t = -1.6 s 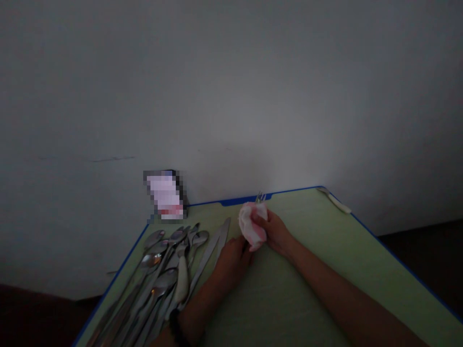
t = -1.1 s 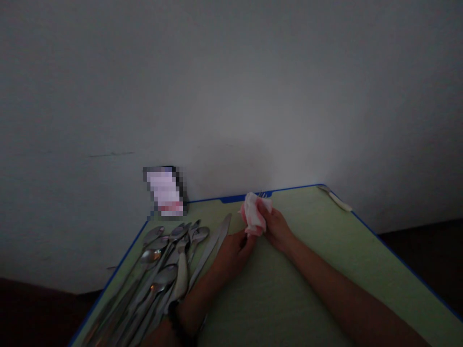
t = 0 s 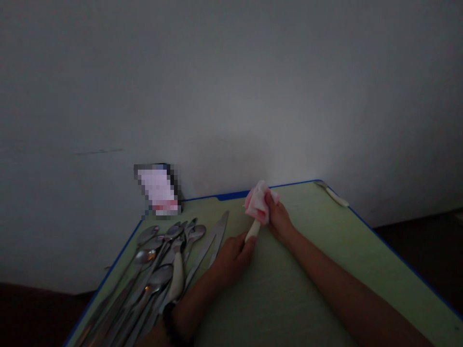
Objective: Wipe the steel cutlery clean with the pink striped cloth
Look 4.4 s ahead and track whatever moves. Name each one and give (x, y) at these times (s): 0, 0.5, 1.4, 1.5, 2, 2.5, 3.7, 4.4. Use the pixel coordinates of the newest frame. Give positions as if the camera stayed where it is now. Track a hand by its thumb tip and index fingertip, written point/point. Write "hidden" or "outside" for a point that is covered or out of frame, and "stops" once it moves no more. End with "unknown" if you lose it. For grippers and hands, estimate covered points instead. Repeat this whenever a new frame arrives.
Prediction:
steel fork with white handle: (257, 223) (247, 219) (260, 219) (260, 218) (261, 219) (261, 219) (259, 226) (257, 229)
left hand: (256, 238)/(253, 256) (242, 223)/(246, 220) (254, 234)/(251, 238) (254, 234)/(253, 238) (254, 234)/(254, 236) (253, 235)/(254, 237) (261, 246)/(257, 255) (260, 244)/(254, 259)

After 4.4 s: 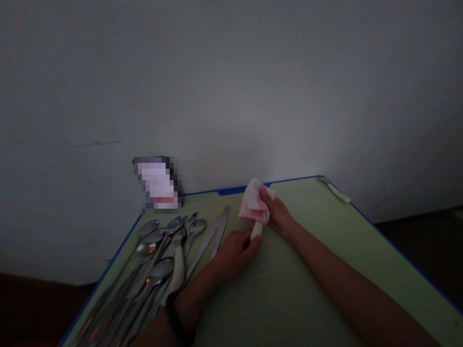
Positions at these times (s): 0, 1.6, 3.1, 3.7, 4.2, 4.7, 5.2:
steel fork with white handle: (258, 224) (259, 219) (261, 212) (254, 217) (264, 217) (261, 224) (261, 226)
left hand: (262, 238)/(255, 253) (260, 232)/(255, 250) (263, 233)/(259, 246) (256, 227)/(257, 239) (265, 238)/(266, 250) (265, 236)/(265, 246) (264, 239)/(262, 249)

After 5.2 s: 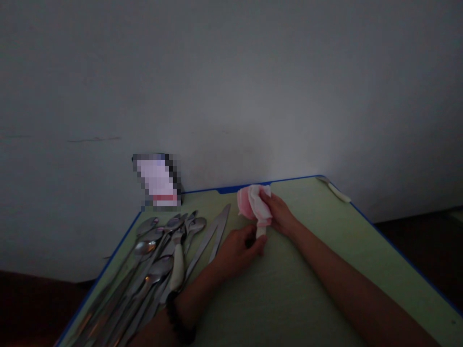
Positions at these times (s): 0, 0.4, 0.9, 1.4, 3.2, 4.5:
pink and white striped cloth: (255, 202) (256, 200) (257, 199) (255, 207) (262, 195) (264, 198)
steel fork with white handle: (261, 225) (256, 220) (256, 219) (253, 230) (263, 217) (262, 213)
left hand: (265, 237)/(262, 247) (258, 229)/(259, 246) (257, 226)/(257, 244) (262, 231)/(259, 246) (263, 236)/(256, 253) (261, 228)/(258, 244)

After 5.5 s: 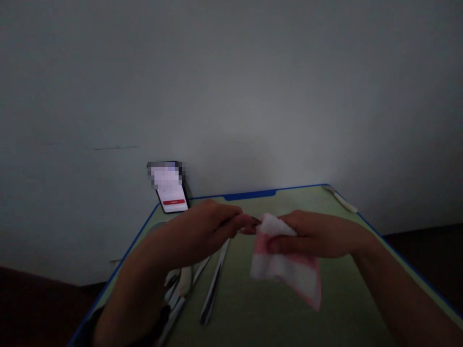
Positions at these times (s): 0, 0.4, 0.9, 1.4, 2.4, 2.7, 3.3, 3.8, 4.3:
pink and white striped cloth: (284, 258) (311, 254) (311, 257) (307, 256) (283, 255) (289, 254) (286, 253) (292, 243) (290, 250)
steel fork with white handle: (259, 223) (281, 230) (278, 229) (276, 223) (259, 236) (266, 231) (266, 225) hidden hidden
left hand: (251, 221)/(245, 239) (260, 224)/(251, 244) (279, 242)/(273, 224) (261, 209)/(248, 230) (262, 245)/(259, 244) (256, 239)/(258, 228) (259, 229)/(265, 237) (272, 222)/(259, 244) (273, 225)/(261, 249)
right hand: (272, 250)/(279, 257) (305, 255)/(298, 252) (288, 246)/(292, 256) (295, 246)/(293, 254) (275, 252)/(277, 244) (279, 249)/(274, 244) (274, 246)/(277, 246) (285, 246)/(287, 239) (279, 241)/(274, 242)

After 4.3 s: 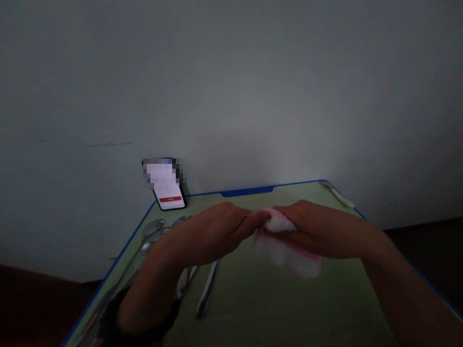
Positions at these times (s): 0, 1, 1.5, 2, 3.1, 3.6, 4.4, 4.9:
pink and white striped cloth: (284, 243) (279, 244) (271, 218) (273, 186) (266, 200) (272, 198) (262, 201) (261, 202)
steel fork with white handle: hidden (250, 210) (250, 176) (223, 167) hidden (262, 209) (261, 218) (260, 219)
left hand: (268, 218)/(256, 243) (232, 200)/(220, 224) (247, 179)/(253, 183) (221, 162)/(230, 168) (267, 217)/(267, 227) (265, 223)/(269, 226) (265, 222)/(269, 233) (265, 222)/(269, 232)
right hand: (274, 234)/(269, 236) (267, 233)/(275, 243) (265, 198)/(261, 211) (285, 178)/(273, 174) (270, 194)/(264, 196) (276, 190)/(265, 192) (269, 193)/(262, 202) (268, 203)/(264, 204)

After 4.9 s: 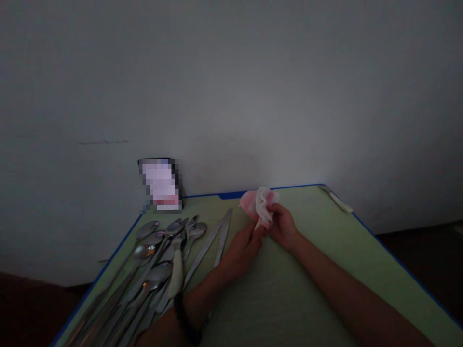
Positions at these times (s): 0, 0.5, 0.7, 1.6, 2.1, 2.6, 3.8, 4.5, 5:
pink and white striped cloth: (260, 205) (265, 204) (268, 204) (266, 204) (265, 204) (260, 207) (265, 192) (257, 208) (254, 239)
steel fork with white handle: (259, 223) (264, 223) (270, 222) (266, 221) (266, 224) (265, 224) (255, 218) (256, 197) (237, 212)
left hand: (264, 226)/(267, 237) (267, 229)/(271, 238) (271, 236)/(271, 245) (267, 232)/(264, 250) (269, 234)/(264, 253) (269, 233)/(266, 252) (253, 234)/(239, 258) (240, 212)/(232, 222) (233, 205)/(226, 230)
right hand: (267, 206)/(263, 207) (273, 195)/(265, 204) (275, 195)/(268, 204) (269, 199)/(265, 205) (272, 197)/(267, 205) (263, 202)/(260, 210) (276, 184)/(272, 202) (259, 196)/(255, 212) (249, 230)/(251, 243)

